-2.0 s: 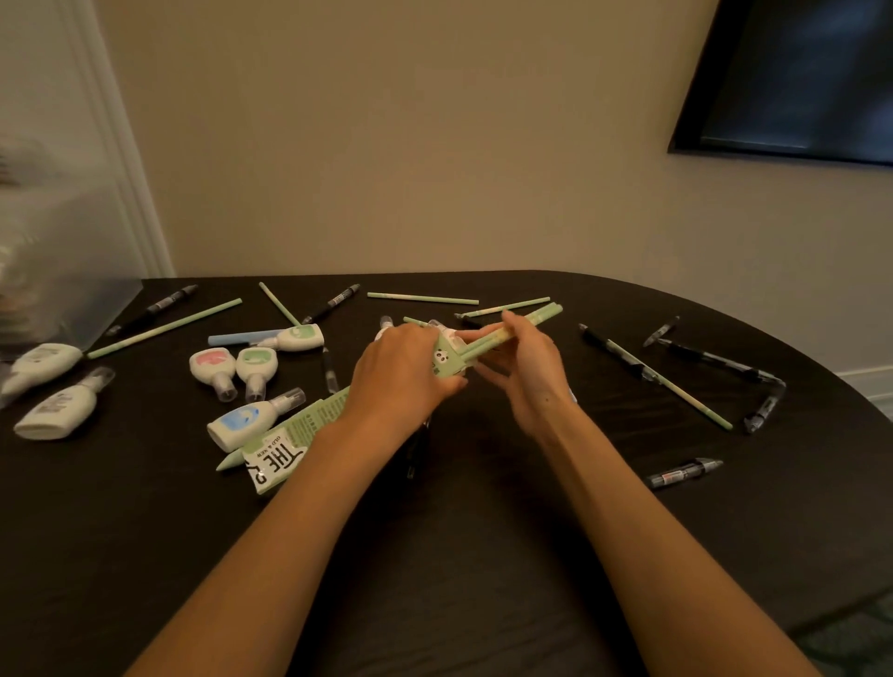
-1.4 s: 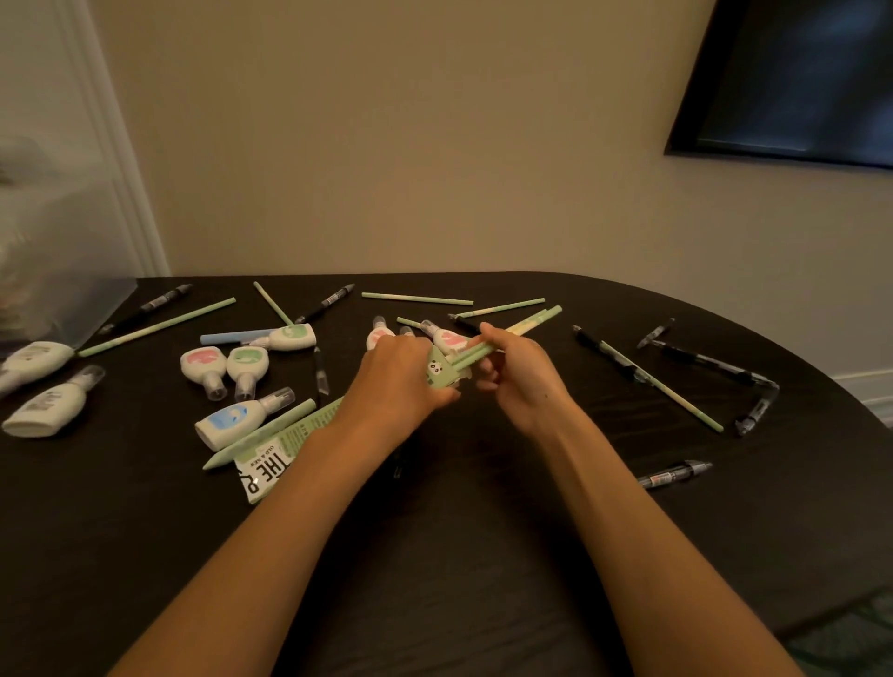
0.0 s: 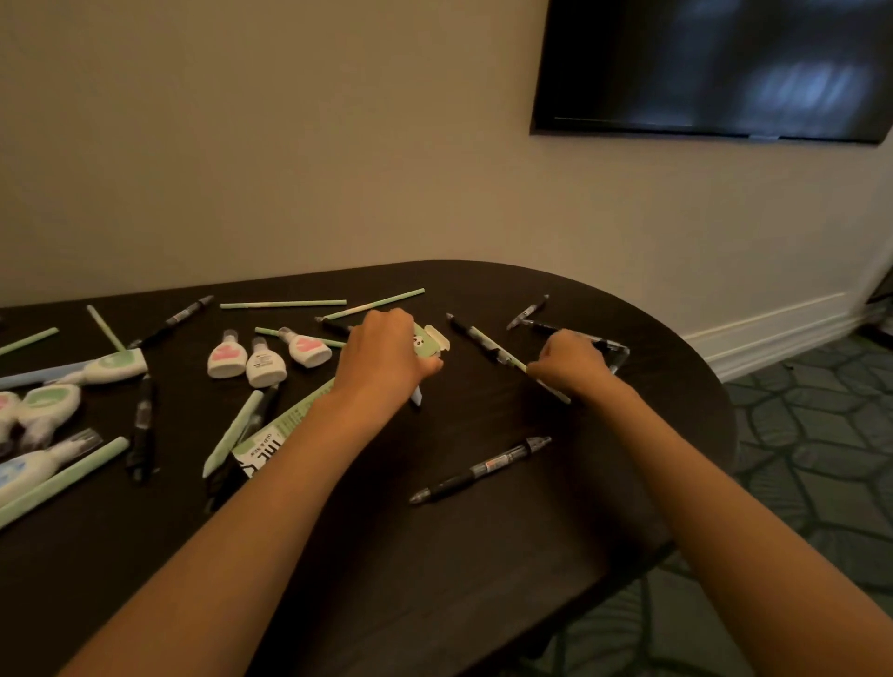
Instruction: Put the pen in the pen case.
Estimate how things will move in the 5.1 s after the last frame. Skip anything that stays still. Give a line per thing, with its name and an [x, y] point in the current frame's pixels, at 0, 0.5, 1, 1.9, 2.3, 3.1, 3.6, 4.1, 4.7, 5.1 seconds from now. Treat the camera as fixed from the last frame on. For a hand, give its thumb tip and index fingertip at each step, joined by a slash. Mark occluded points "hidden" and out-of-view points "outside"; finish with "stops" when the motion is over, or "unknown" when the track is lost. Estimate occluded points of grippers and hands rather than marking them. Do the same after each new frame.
green panda pencil box: [339, 398] [303, 387] [181, 352] [102, 389] [38, 454] [110, 444] [79, 417] [64, 415] [66, 416] [73, 443]
green pencil: [519, 364] [501, 325] [382, 292] [311, 230] [294, 316] [291, 320] [301, 354] [314, 341] [314, 345] [308, 346]
green pencil: [374, 304] [374, 304] [374, 304] [316, 281] [293, 325] [298, 322] [303, 360] [317, 350] stops
left hand: [443, 353]/[414, 334] [410, 338]/[378, 325] [283, 302]/[254, 286] [219, 298]/[186, 299] [178, 351]/[138, 349] [228, 349]/[198, 322] [224, 364]/[199, 293] [210, 358]/[182, 284] [222, 366]/[197, 299] [223, 376]/[207, 333]
right hand: [527, 369]/[536, 374] [490, 332]/[494, 328] [392, 305]/[386, 292] [294, 251]/[277, 241] [239, 312]/[235, 293] [274, 338]/[276, 380] [312, 354]/[287, 351] [351, 341]/[323, 331] [355, 353]/[331, 331] [353, 353]/[332, 309]

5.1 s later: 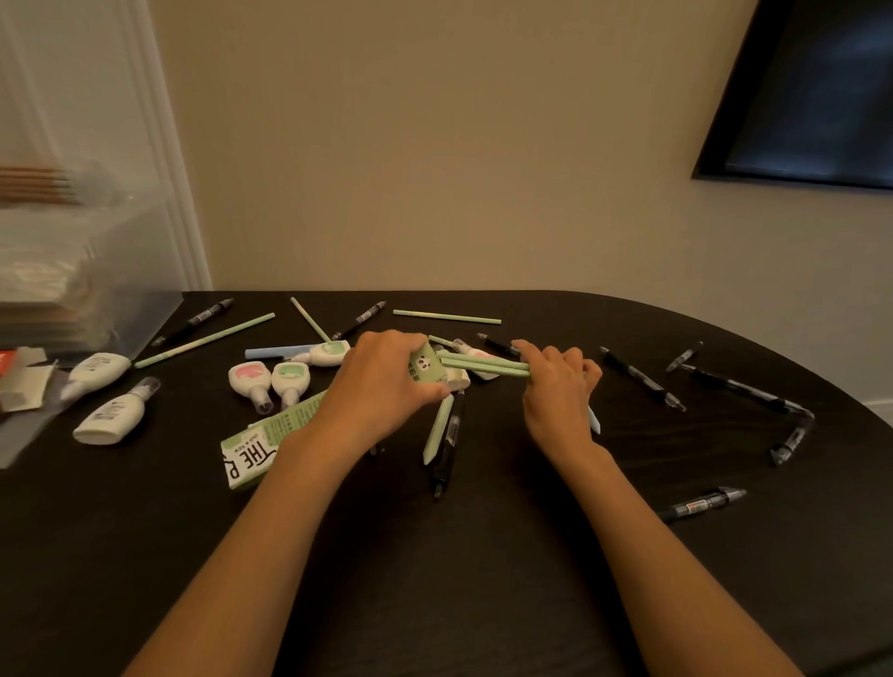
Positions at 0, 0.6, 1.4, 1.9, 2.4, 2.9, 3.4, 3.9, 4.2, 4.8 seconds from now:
green panda pencil box: [335, 415] [342, 425] [336, 444] [355, 382] [322, 361] [306, 358] [315, 414] [340, 444] [350, 445] [368, 447]
green pencil: [495, 360] [480, 388] hidden hidden hidden hidden hidden hidden hidden hidden
green pencil: [495, 368] [480, 392] hidden hidden hidden hidden hidden hidden hidden hidden
green pencil: [451, 343] [451, 343] [451, 343] [498, 362] [430, 315] [447, 255] [504, 341] [487, 354] [525, 347] [498, 341]
green pencil: [446, 317] [446, 317] [446, 317] [446, 317] [423, 311] [436, 244] [508, 340] [507, 351] [532, 353] [510, 340]
left hand: [454, 378]/[435, 338] [466, 409]/[443, 383] [446, 402]/[419, 376] [452, 354]/[428, 336] [410, 333]/[389, 311] [399, 324]/[375, 306] [422, 348]/[396, 338] [423, 381]/[404, 363] [454, 392]/[430, 368] [482, 411]/[456, 364]
right hand: [534, 373]/[518, 329] [491, 392]/[501, 339] [496, 388]/[465, 365] [502, 371]/[506, 362] [452, 317]/[449, 306] [449, 266]/[455, 276] [487, 333]/[491, 337] [459, 351]/[447, 362] [483, 345]/[475, 353] [463, 341]/[447, 362]

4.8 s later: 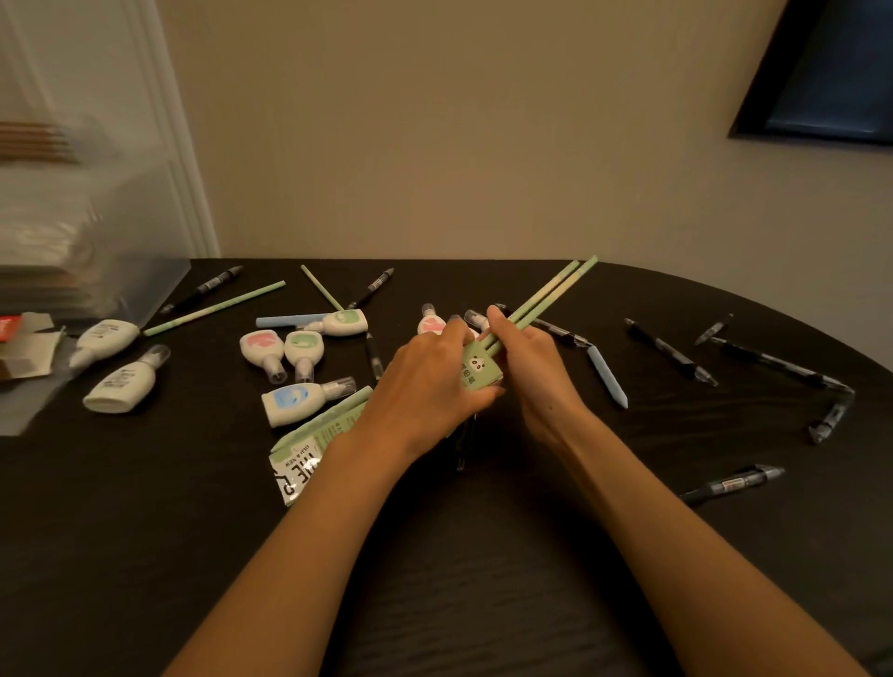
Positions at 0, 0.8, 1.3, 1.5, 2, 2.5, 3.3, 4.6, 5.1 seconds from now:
green panda pencil box: [386, 419] [381, 427] [369, 418] [324, 400] [153, 348] [148, 357] [186, 352] [317, 418] [313, 421]
green pencil: [525, 309] [484, 341] hidden hidden hidden hidden hidden hidden hidden
green pencil: [540, 307] [495, 345] hidden hidden hidden hidden hidden hidden hidden
green pencil: [322, 288] [322, 288] [322, 288] [322, 288] [322, 288] [307, 275] [303, 271] [507, 308] [484, 314]
green pencil: [215, 307] [215, 307] [215, 307] [215, 307] [215, 307] [215, 307] [249, 268] [494, 317] [467, 323]
left hand: [506, 383]/[479, 334] [497, 376]/[462, 337] [474, 352]/[441, 330] [428, 336]/[394, 315] [251, 290]/[213, 276] [232, 285]/[190, 273] [276, 290]/[244, 274] [440, 380]/[417, 323] [436, 384]/[414, 342]
right hand: [486, 309]/[468, 331] [512, 314]/[496, 317] [489, 300]/[442, 336] [484, 285]/[438, 323] [329, 282]/[341, 286] [310, 282]/[321, 279] [309, 289]/[319, 290] [463, 309]/[458, 310] [444, 320]/[422, 329]

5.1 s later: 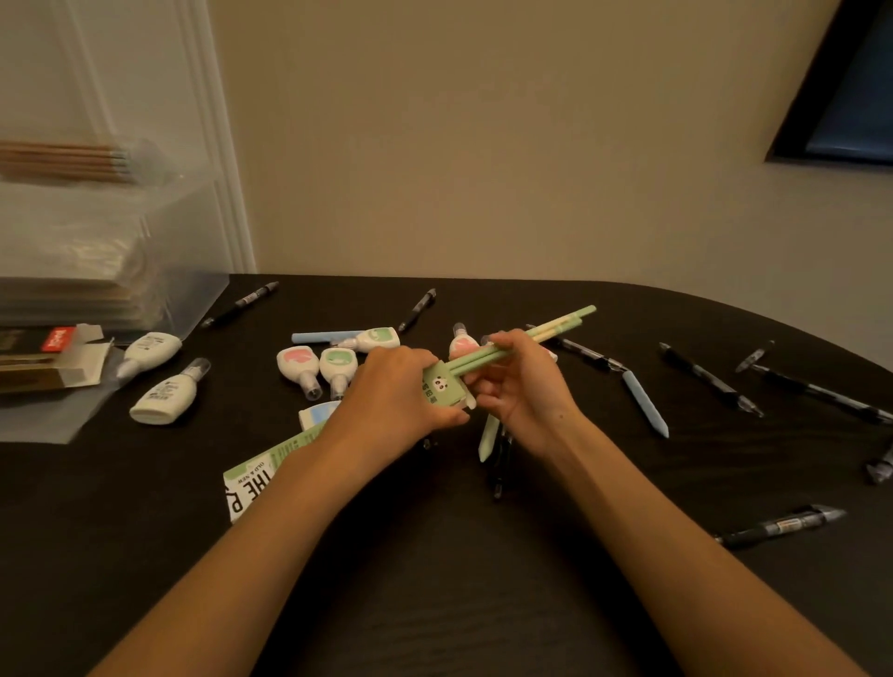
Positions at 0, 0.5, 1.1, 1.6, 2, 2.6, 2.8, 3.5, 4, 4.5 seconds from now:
green panda pencil box: [349, 440] [348, 444] [331, 442] [336, 441] [402, 350] [457, 362] [445, 378] [448, 385] stops
green pencil: [523, 336] [500, 343] [459, 344] hidden hidden hidden hidden hidden hidden hidden
green pencil: [516, 348] [496, 351] [455, 354] hidden hidden hidden hidden hidden hidden hidden
left hand: [473, 406]/[450, 363] [472, 403]/[444, 361] [455, 388]/[418, 349] [457, 390]/[424, 350] [485, 290]/[443, 246] [460, 252]/[416, 198] [416, 280]/[417, 243] [446, 268]/[451, 215] [468, 270]/[457, 261] [461, 290]/[433, 276]
right hand: [482, 341]/[461, 351] [495, 330]/[474, 345] [490, 322]/[477, 306] [476, 330]/[432, 355] [462, 373]/[435, 331] [425, 334]/[431, 294] [414, 356]/[424, 314] [420, 390]/[417, 349] [419, 386]/[412, 348] [486, 287]/[486, 300]

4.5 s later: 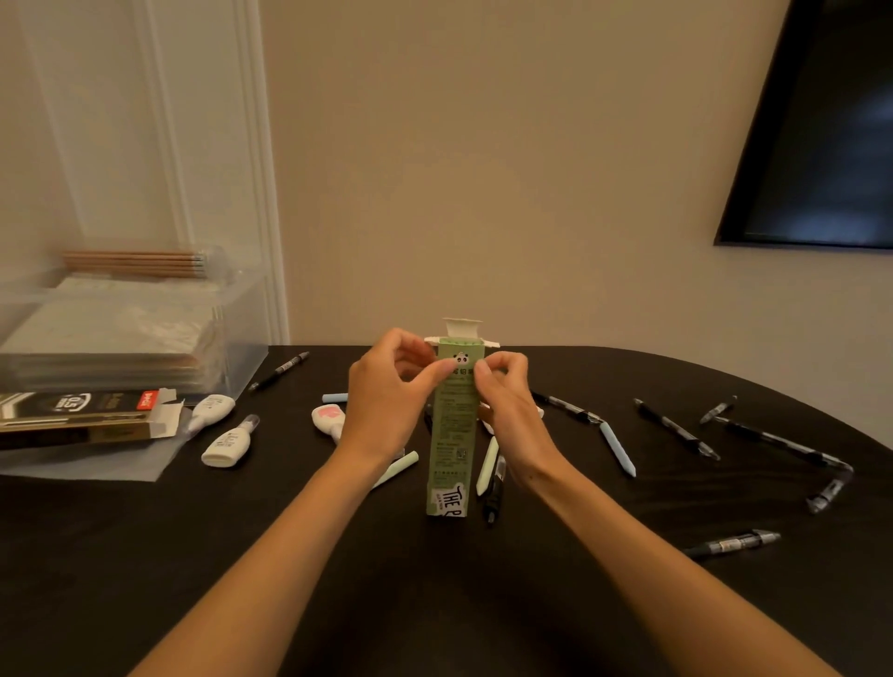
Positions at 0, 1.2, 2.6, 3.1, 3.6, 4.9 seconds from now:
green panda pencil box: [453, 426] [459, 431] [447, 398] [378, 266] [223, 206] [148, 323]
left hand: [456, 359]/[437, 350] [466, 355]/[450, 348] [480, 399]/[474, 370] [386, 280]/[390, 269] [244, 212]/[242, 206] [189, 280]/[195, 302]
right hand: [475, 357]/[475, 365] [466, 332]/[449, 334] [502, 315]/[504, 316] [422, 218]/[420, 238] [277, 181]/[267, 183] [239, 271]/[213, 274]

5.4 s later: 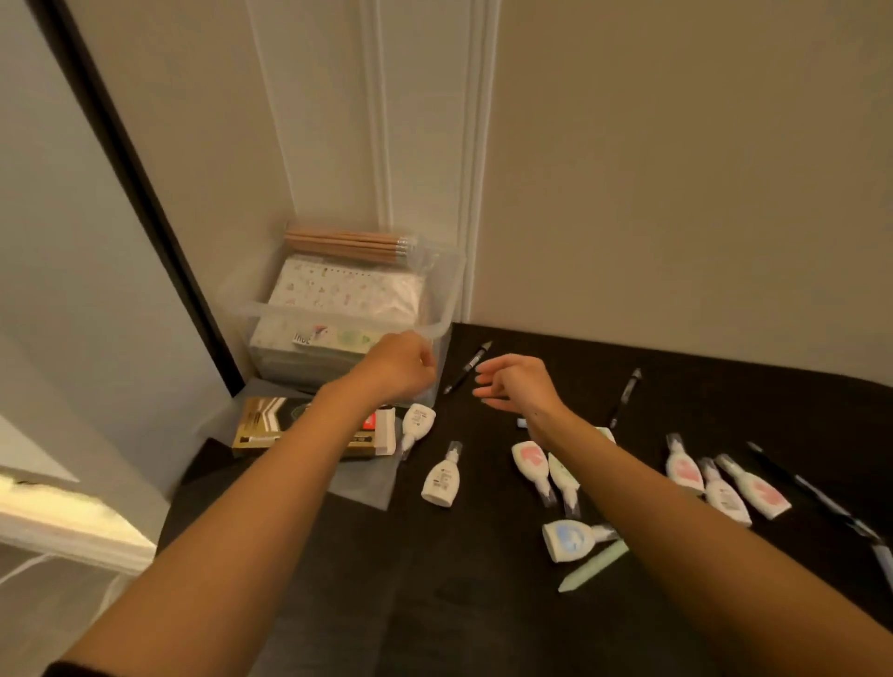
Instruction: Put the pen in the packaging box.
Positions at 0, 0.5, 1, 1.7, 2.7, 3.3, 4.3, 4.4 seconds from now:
black and gold pen box: [310, 426] [314, 427] [436, 445] [559, 537] [545, 536] [557, 550] [575, 575] [576, 578]
black gel pen: [656, 519] [656, 519] [656, 519] [656, 519] [719, 483] [660, 505] [644, 542] [644, 544]
left hand: [429, 365]/[438, 370] [377, 453]/[384, 384] [504, 471]/[511, 397] [657, 564]/[628, 455] [630, 524]/[601, 438] [646, 550]/[620, 453] [645, 594]/[649, 498] [647, 595]/[649, 499]
right hand: [497, 387]/[474, 371] [444, 425]/[432, 413] [511, 434]/[500, 423] [654, 502]/[635, 485] [692, 510]/[690, 492] [685, 517]/[671, 510] [649, 583]/[636, 571] [659, 575]/[645, 554]

